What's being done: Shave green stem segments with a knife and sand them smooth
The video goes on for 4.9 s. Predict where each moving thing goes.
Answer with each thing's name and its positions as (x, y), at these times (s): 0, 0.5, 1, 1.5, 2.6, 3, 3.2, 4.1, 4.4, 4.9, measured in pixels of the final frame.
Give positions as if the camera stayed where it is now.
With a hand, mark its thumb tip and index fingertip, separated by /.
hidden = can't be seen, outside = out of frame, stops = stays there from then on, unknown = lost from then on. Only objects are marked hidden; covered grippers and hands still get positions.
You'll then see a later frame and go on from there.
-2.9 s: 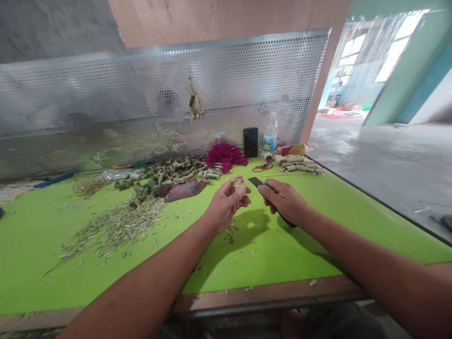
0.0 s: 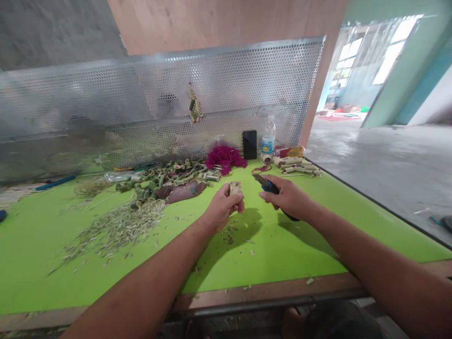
utility knife with blue and black handle: (274, 193) (264, 202) (263, 204) (305, 169) (256, 195) (286, 177) (261, 191) (283, 177) (261, 194) (259, 197)
short pale green stem segment: (235, 191) (240, 195) (242, 198) (258, 217) (238, 194) stops
left hand: (245, 195)/(241, 186) (249, 203)/(247, 190) (251, 204)/(247, 201) (264, 220)/(260, 214) (244, 199)/(241, 196) (254, 205)/(249, 199) (249, 198)/(244, 193) (252, 203)/(248, 197) (247, 201)/(244, 191) (247, 201)/(244, 197)
right hand: (260, 194)/(256, 181) (251, 204)/(260, 206) (262, 203)/(259, 205) (295, 176)/(292, 180) (253, 197)/(252, 199) (281, 179)/(280, 179) (258, 193)/(256, 193) (280, 180)/(279, 181) (258, 196)/(258, 196) (258, 198)/(257, 198)

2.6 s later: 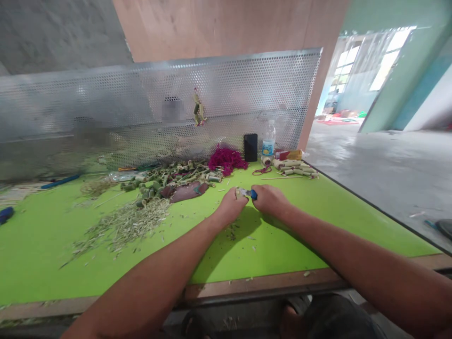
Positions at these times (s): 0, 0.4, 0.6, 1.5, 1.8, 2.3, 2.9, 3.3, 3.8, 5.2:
utility knife with blue and black handle: (257, 196) (286, 179) (262, 192) (282, 179) (262, 195) (260, 198) (259, 198) (290, 174) (259, 197) (264, 186)
short pale green stem segment: (240, 194) (244, 195) (241, 195) (243, 196) (241, 194) (241, 195) (241, 196) (264, 218) (242, 195) (250, 203)
left hand: (246, 199)/(243, 197) (255, 204)/(251, 199) (250, 198)/(245, 194) (253, 203)/(249, 198) (249, 201)/(246, 192) (249, 201)/(246, 198) (249, 201)/(245, 198) (267, 222)/(263, 217) (253, 202)/(246, 196) (263, 216)/(259, 207)
right hand: (254, 198)/(253, 200) (281, 181)/(280, 181) (258, 194)/(257, 194) (280, 182)/(278, 183) (259, 197)/(258, 197) (258, 198)/(257, 199) (256, 200)/(255, 200) (285, 180)/(283, 178) (256, 198)/(256, 198) (268, 189)/(267, 192)

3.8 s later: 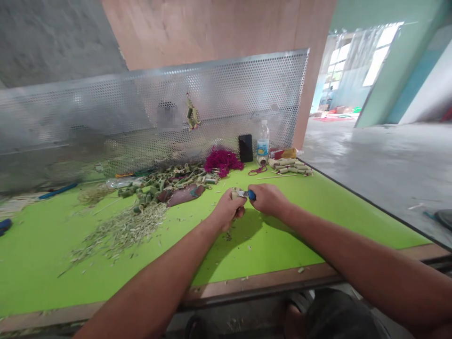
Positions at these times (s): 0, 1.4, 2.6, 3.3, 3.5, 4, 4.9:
utility knife with blue and black handle: (255, 196) (260, 185) (263, 207) (270, 209) (269, 209) (268, 210) (271, 212)
short pale green stem segment: (237, 195) (246, 203) (234, 209) (235, 212) (235, 212) (236, 211) (239, 210)
left hand: (247, 201)/(241, 196) (258, 215)/(254, 206) (238, 204)/(242, 203) (239, 207)/(242, 209) (239, 209)/(241, 211) (242, 204)/(245, 207) (243, 201)/(242, 208)
right hand: (252, 198)/(252, 197) (264, 188)/(263, 191) (247, 210)/(251, 208) (243, 214)/(249, 213) (244, 215)/(248, 213) (242, 216)/(248, 216) (242, 216)/(249, 217)

